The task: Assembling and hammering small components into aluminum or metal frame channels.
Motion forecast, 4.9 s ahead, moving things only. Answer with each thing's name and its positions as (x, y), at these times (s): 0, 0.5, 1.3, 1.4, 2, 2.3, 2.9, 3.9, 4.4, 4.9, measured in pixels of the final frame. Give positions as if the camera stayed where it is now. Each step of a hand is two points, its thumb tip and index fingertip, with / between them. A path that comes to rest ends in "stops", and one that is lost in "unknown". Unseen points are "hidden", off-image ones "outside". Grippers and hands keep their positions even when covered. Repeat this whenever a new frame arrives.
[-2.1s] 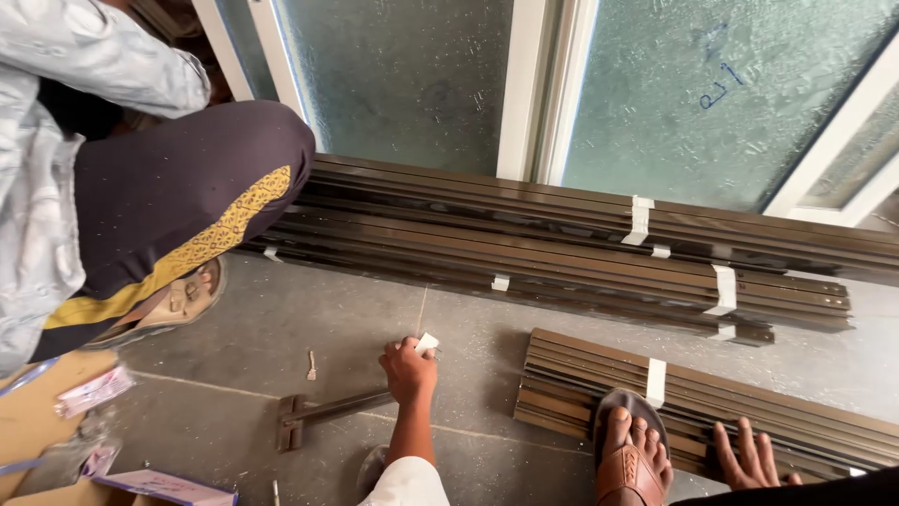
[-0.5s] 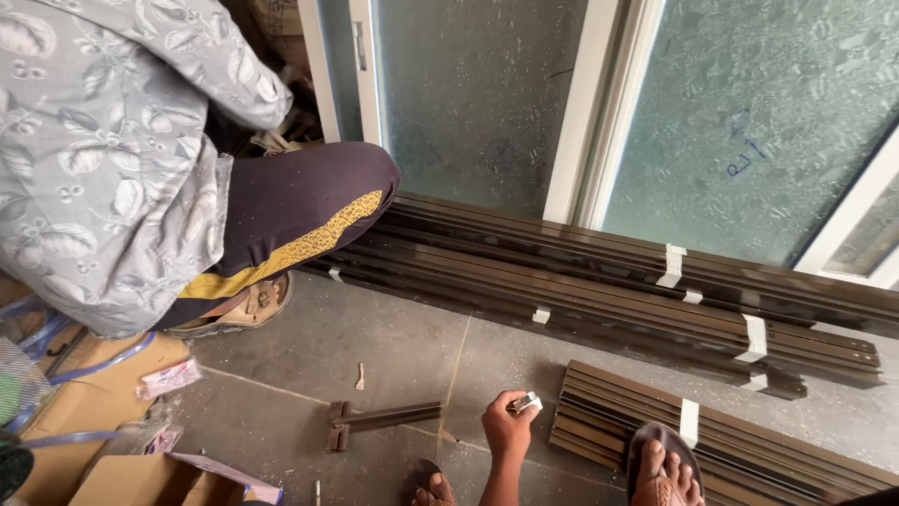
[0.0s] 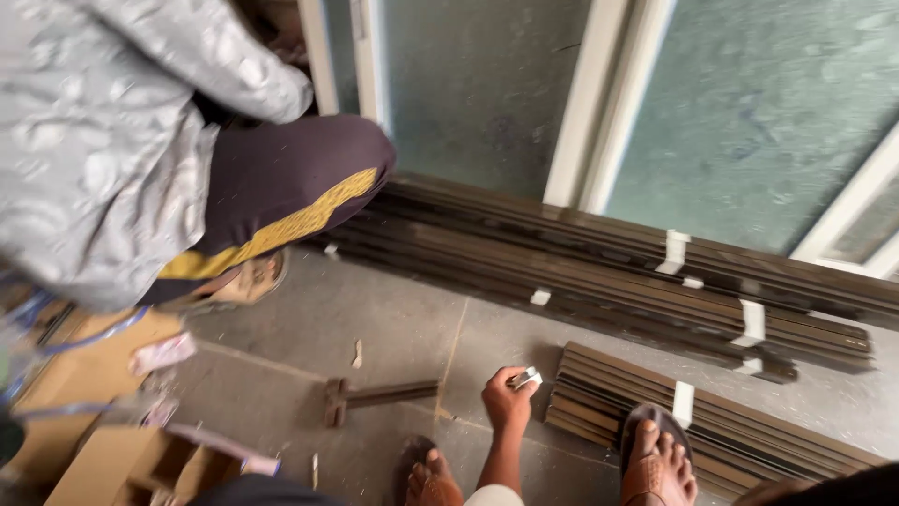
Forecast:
small silver aluminum profile piece: (525, 378) (526, 358) (560, 399) (560, 403) (561, 410) (558, 408) stops
wooden-handled hammer: hidden hidden hidden hidden (547, 503) (547, 503) (547, 503) (611, 487) outside outside
left hand: (534, 382)/(525, 370) (538, 362)/(525, 351) (559, 407)/(561, 392) (556, 403)/(560, 394) (554, 407)/(561, 400) (555, 409)/(560, 400) (558, 409)/(562, 398) stops

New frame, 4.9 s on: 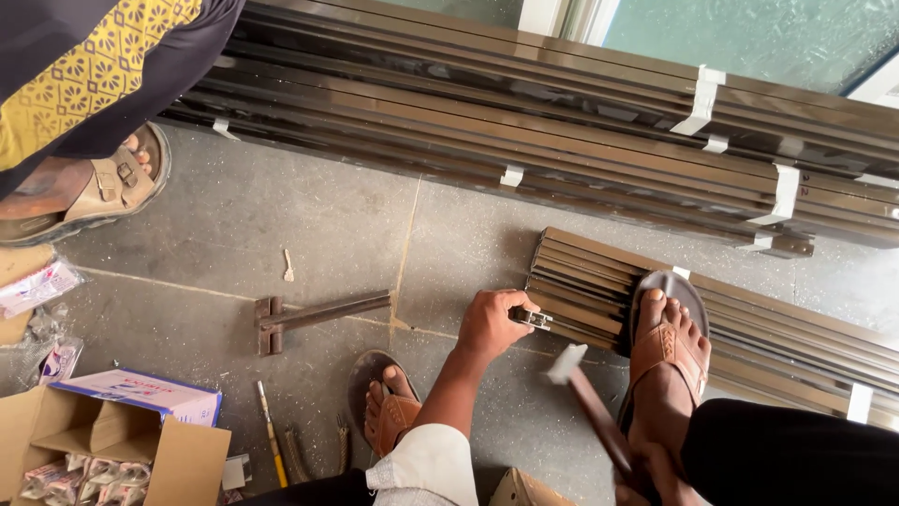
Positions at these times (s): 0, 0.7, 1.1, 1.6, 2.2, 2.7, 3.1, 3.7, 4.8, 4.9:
small silver aluminum profile piece: (532, 318) (533, 315) (531, 315) (536, 314) (533, 314) (542, 304) (544, 305) (541, 302) stops
wooden-handled hammer: (600, 416) (606, 376) (599, 371) (605, 367) (608, 372) (611, 376) (604, 381) (597, 385) (601, 355) (612, 354)
left hand: (531, 325)/(534, 307) (531, 324)/(536, 305) (531, 322)/(537, 305) (535, 323)/(539, 304) (534, 318)/(538, 303) (542, 311)/(543, 290) (528, 305)/(542, 292) (535, 305)/(538, 291) stops
right hand: (616, 484)/(628, 450) (627, 436)/(625, 393) (622, 437)/(618, 386) (620, 425)/(606, 377) unknown

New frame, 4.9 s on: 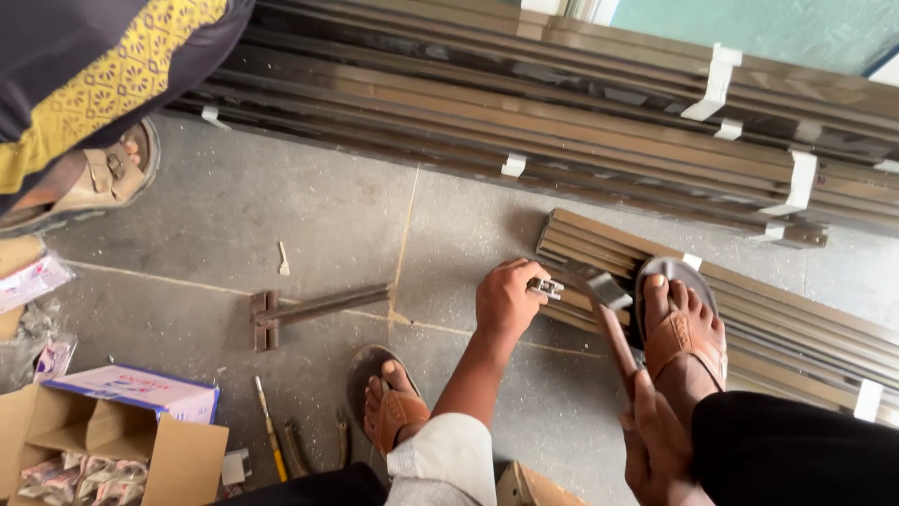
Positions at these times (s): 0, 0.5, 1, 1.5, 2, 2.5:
small silver aluminum profile piece: (546, 287) (551, 272) (552, 268) (546, 280) stops
wooden-handled hammer: (618, 346) (612, 359) (608, 370) (607, 373) (602, 371) (600, 359)
left hand: (542, 293)/(542, 277) (543, 273)/(550, 259) (543, 272)/(549, 259) (538, 278)/(542, 272) stops

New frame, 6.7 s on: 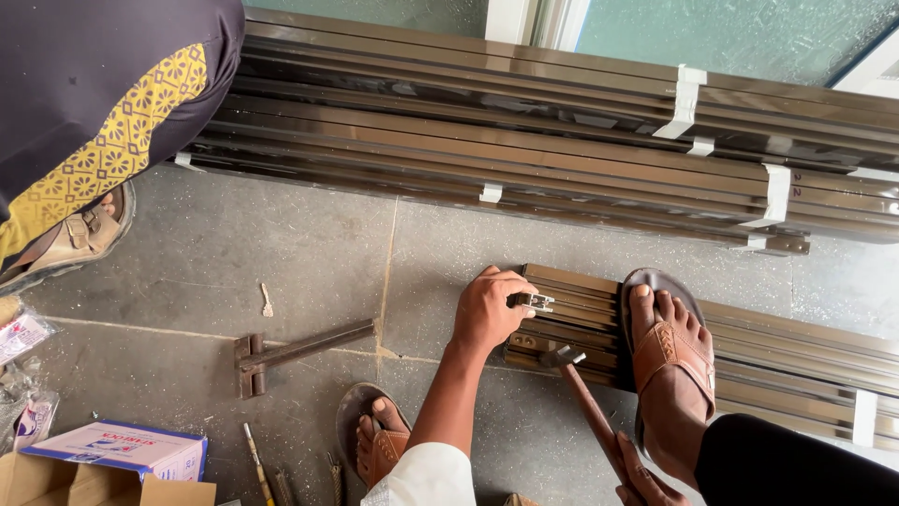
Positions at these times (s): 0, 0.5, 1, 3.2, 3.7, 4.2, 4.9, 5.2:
wooden-handled hammer: hidden hidden (601, 353) hidden hidden hidden (603, 371) (588, 372)
left hand: (531, 312)/(533, 293) (532, 311)/(536, 292) (532, 308)/(535, 292) (527, 296)/(528, 280) (530, 295)/(535, 281) (526, 293)/(542, 286) (535, 297)/(537, 283) (520, 301)/(526, 287)

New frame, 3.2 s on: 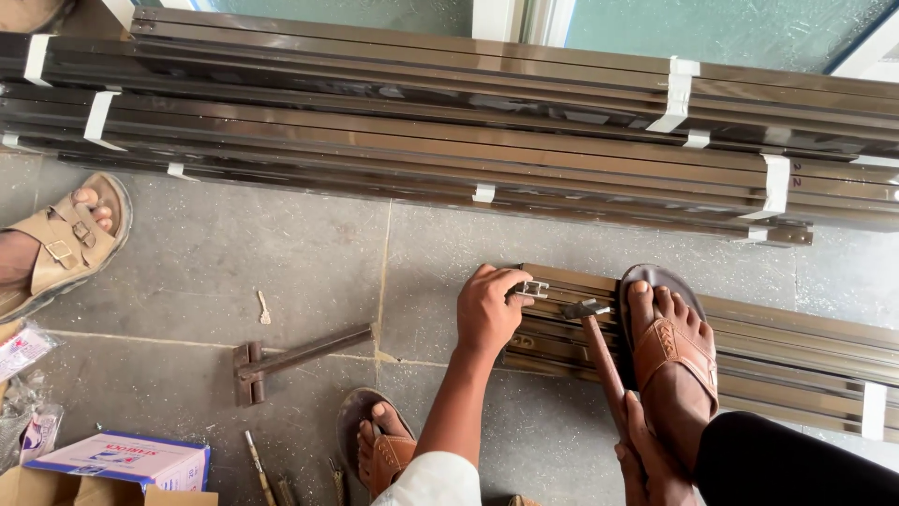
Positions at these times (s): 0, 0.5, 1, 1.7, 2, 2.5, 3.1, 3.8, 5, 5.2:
small silver aluminum profile piece: (531, 288) (540, 289) (546, 298) (539, 287) (524, 289) (527, 289) (526, 290) (514, 293) (521, 241) (540, 269)
wooden-handled hammer: hidden hidden hidden (607, 367) (592, 368) (594, 367) (592, 362) (564, 350) (606, 351) (604, 353)
left hand: (528, 293)/(528, 277) (531, 292)/(536, 277) (528, 290)/(544, 282) (535, 294)/(537, 280) (521, 298)/(527, 284) (519, 296)/(527, 279) (521, 298)/(529, 280) (516, 299)/(523, 282) (529, 255)/(525, 230) (536, 280)/(537, 260)

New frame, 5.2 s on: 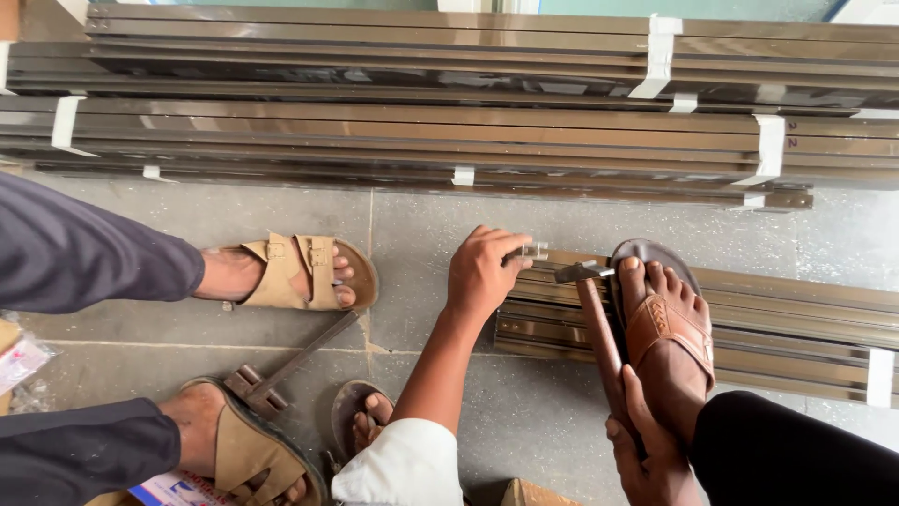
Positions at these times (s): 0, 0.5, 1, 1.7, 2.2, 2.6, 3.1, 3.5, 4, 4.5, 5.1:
small silver aluminum profile piece: (530, 250) (524, 252) (528, 253) (526, 253) (526, 252) (525, 256) (528, 257) (523, 263) (513, 254) (452, 222) (441, 340)
wooden-handled hammer: (600, 333) (597, 344) (596, 343) (598, 334) (590, 308) (587, 309) (584, 400) (581, 464) stops
left hand: (526, 262)/(525, 241) (519, 259)/(524, 243) (520, 258)/(527, 245) (519, 260)/(525, 243) (520, 259)/(525, 243) (518, 260)/(524, 245) (519, 262)/(522, 245) (516, 267)/(519, 253) (507, 262)/(507, 241) (444, 236)/(435, 212) (408, 328)/(402, 307)
right hand: (610, 422)/(625, 375) (609, 430)/(622, 378) (609, 429)/(623, 377) (609, 425)/(624, 372) (608, 406)/(618, 356) (604, 407)/(612, 355) unknown

